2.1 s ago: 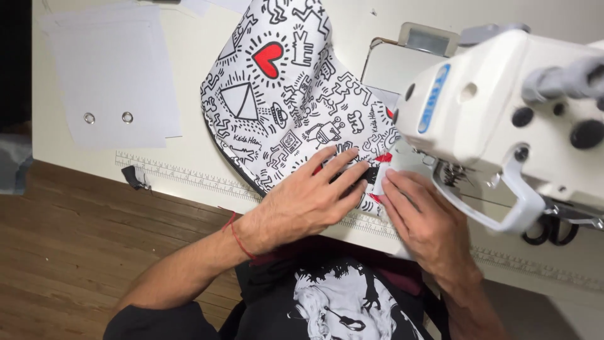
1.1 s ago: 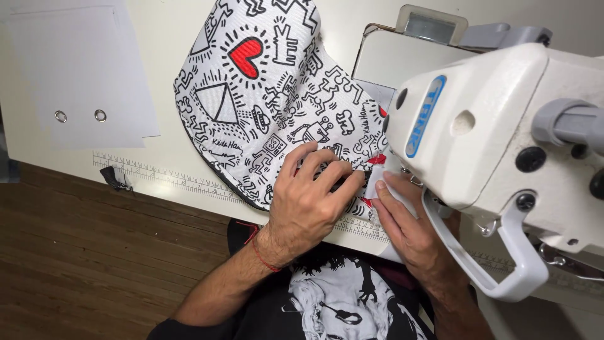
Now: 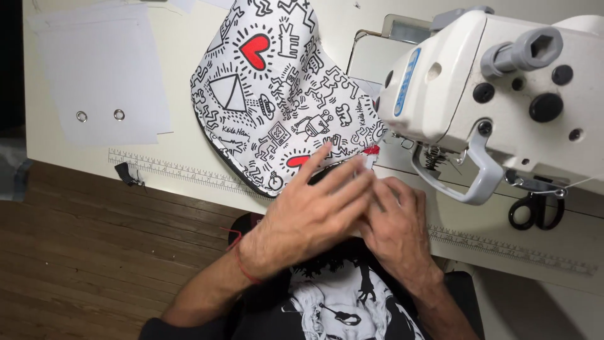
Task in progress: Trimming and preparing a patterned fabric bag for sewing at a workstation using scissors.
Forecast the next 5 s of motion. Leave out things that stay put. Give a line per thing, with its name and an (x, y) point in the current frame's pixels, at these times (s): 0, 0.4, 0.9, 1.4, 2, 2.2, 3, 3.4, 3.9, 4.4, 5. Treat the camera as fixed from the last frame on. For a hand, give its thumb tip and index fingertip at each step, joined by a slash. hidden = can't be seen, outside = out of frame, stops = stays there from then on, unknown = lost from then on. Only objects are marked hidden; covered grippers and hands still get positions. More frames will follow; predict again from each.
black-and-white patterned fabric bag with red hearts: (278, 102) (281, 104) (279, 100) (281, 93) (284, 82) (281, 77) (289, 83) (286, 88) (286, 90) (279, 85) (282, 79)
white fabric strap: (368, 166) (367, 171) (305, 224) (307, 219) (309, 214) (308, 213) (310, 216) (310, 216) (314, 215) (323, 202) (322, 200)
left hand: (356, 202)/(371, 179) (340, 187)/(358, 174) (338, 183)/(356, 174) (353, 205)/(364, 170) (346, 193)/(371, 156) (347, 186)/(371, 149) (352, 180)/(366, 148) (357, 187)/(367, 150) (370, 159)/(362, 146) (361, 118)/(358, 120) (372, 141)/(362, 123)
right hand: (354, 209)/(359, 184) (356, 205)/(366, 176) (361, 204)/(372, 179) (360, 202)/(364, 172) (354, 201)/(371, 168) (349, 200)/(373, 165) (341, 204)/(376, 162) (342, 202)/(376, 161) (344, 203)/(376, 159) (342, 203)/(375, 161) (349, 196)/(380, 153)

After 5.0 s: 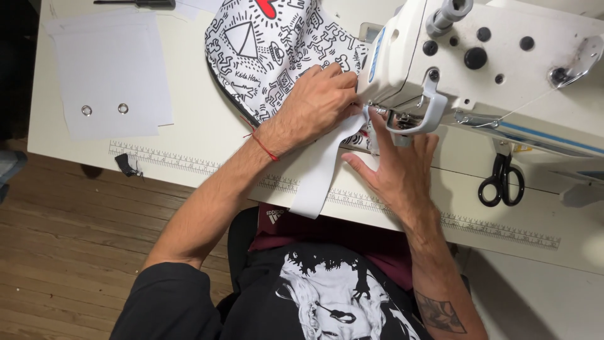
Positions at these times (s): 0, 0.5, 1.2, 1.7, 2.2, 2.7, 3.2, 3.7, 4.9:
white fabric strap: (319, 168) (315, 168) (313, 169) (319, 165) (319, 162) (322, 161) (336, 104) (243, 104) (245, 107)
left hand: (361, 112)/(351, 99) (362, 112)/(339, 107) (357, 112)/(342, 110) (356, 91)/(339, 89) (349, 76)/(340, 85) (344, 87)/(343, 78) (341, 125)/(348, 127) (328, 147)/(339, 137) (346, 144)/(360, 118)
right hand: (345, 160)/(370, 111) (337, 162)/(359, 122) (338, 149)/(358, 104) (345, 151)/(365, 111) (345, 156)/(358, 123) (346, 159)/(357, 125) (347, 157)/(360, 129) stops

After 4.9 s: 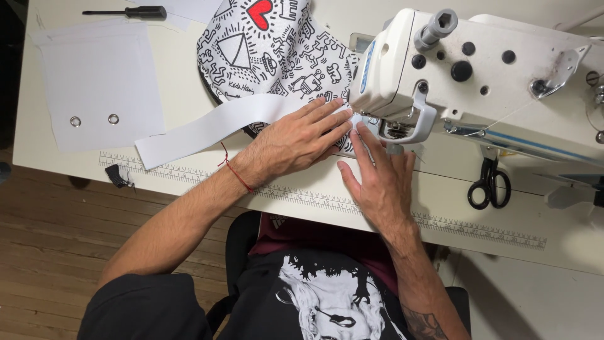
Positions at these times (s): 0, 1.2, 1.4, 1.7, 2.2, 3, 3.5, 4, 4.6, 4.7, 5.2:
white fabric strap: (238, 113) (238, 111) (238, 110) (238, 108) (231, 103) (236, 88) (232, 101) stops
left hand: (339, 149)/(352, 123) (339, 156)/(350, 128) (340, 156)/(349, 127) (342, 144)/(351, 125) (331, 134)/(345, 121) (339, 142)/(334, 131) (336, 158)/(346, 123) (338, 150)/(344, 123) (336, 150)/(345, 121) (336, 152)/(344, 120) (335, 147)/(345, 119)
right hand: (341, 160)/(353, 134) (350, 166)/(357, 144) (355, 160)/(363, 144) (354, 156)/(368, 153) (348, 148)/(367, 142) (335, 167)/(346, 162) (371, 183)/(377, 164) (479, 185)/(487, 178) (514, 203)/(557, 194) (514, 204)/(555, 194) (512, 209)/(533, 189)

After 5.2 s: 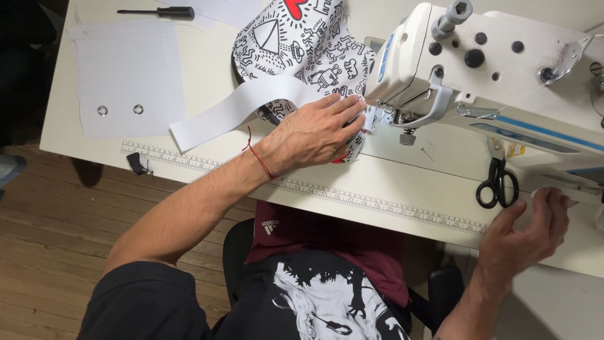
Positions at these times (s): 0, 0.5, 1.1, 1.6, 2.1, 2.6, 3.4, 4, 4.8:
black-and-white patterned fabric bag with red hearts: (304, 55) (304, 55) (306, 52) (307, 50) (309, 48) (308, 47) (311, 44) (310, 44) (304, 43)
white fabric strap: (253, 93) (252, 94) (254, 88) (256, 86) (258, 81) (257, 79) (258, 76) (260, 74) (248, 73)
left hand: (352, 142)/(362, 115) (351, 141)/(362, 118) (349, 140)/(362, 113) (352, 135)/(365, 107) (353, 131)/(365, 103) (353, 124)/(367, 99) (349, 117)/(369, 94) (347, 120)/(369, 96) (344, 120)/(357, 94)
right hand: (524, 207)/(545, 188) (524, 206)/(560, 191) (524, 201)/(573, 193) (523, 201)/(575, 193) (522, 200)/(575, 193) (522, 201)/(575, 193) (523, 202)/(571, 192) (519, 209)/(546, 191) (488, 200)/(504, 190)

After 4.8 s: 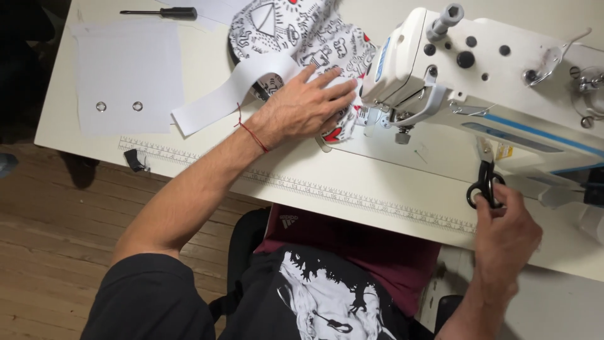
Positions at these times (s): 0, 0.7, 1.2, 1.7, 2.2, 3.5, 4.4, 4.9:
black-and-white patterned fabric bag with red hearts: (304, 45) (280, 44) (265, 41) (257, 45) (258, 46) (251, 52) (255, 81) (270, 99)
white fabric strap: (249, 72) (233, 78) (225, 79) (218, 90) (219, 92) (206, 104) (311, 174) (311, 202)
black-handled scissors: (486, 172) (372, 215) (341, 173) (328, 148) (331, 150) (365, 180) (477, 179) (477, 179)
left hand: (341, 120)/(354, 95) (316, 100)/(329, 85) (303, 91)/(313, 84) (297, 101)/(305, 93) (300, 110)/(305, 99) (285, 122)/(302, 93) (355, 224)/(362, 208) (366, 241)/(367, 238)
right hand: (479, 200)/(493, 190) (381, 252)/(356, 237) (352, 186)/(322, 192) (334, 155)/(310, 165) (332, 159)/(318, 169) (367, 209)/(363, 194) (388, 167)/(372, 154) (308, 171)/(336, 129)

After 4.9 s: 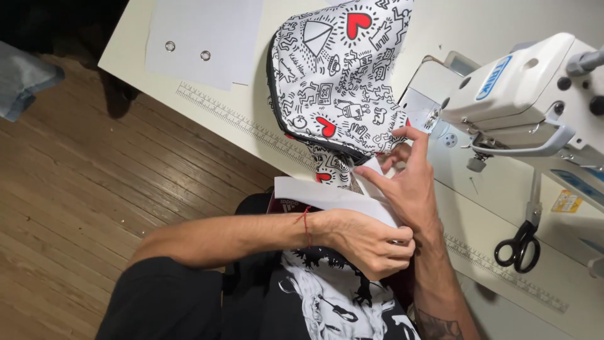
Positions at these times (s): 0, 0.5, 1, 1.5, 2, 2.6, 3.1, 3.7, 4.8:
black-and-white patterned fabric bag with red hearts: (338, 85) (332, 100) (330, 107) (317, 104) (313, 100) (321, 94) (322, 92) (326, 94) (316, 101)
white fabric strap: (349, 200) (350, 219) (317, 208) (306, 200) (302, 197) (323, 186) (329, 184) (326, 192) (281, 195)
left hand: (395, 254)/(395, 251) (332, 243)/(337, 238) (313, 204)/(314, 184) (309, 192)/(299, 182) (306, 183)/(294, 175) (325, 181)/(310, 170) (330, 180)/(312, 164) (335, 183)/(317, 165) (278, 153)/(278, 136)
right hand: (356, 169)/(397, 134) (361, 189)/(391, 148) (331, 194)/(376, 150) (325, 190)/(361, 155) (323, 183)/(354, 151) (338, 179)/(362, 153) (323, 190)/(324, 175) (341, 180)/(349, 167) (280, 250)/(293, 191)

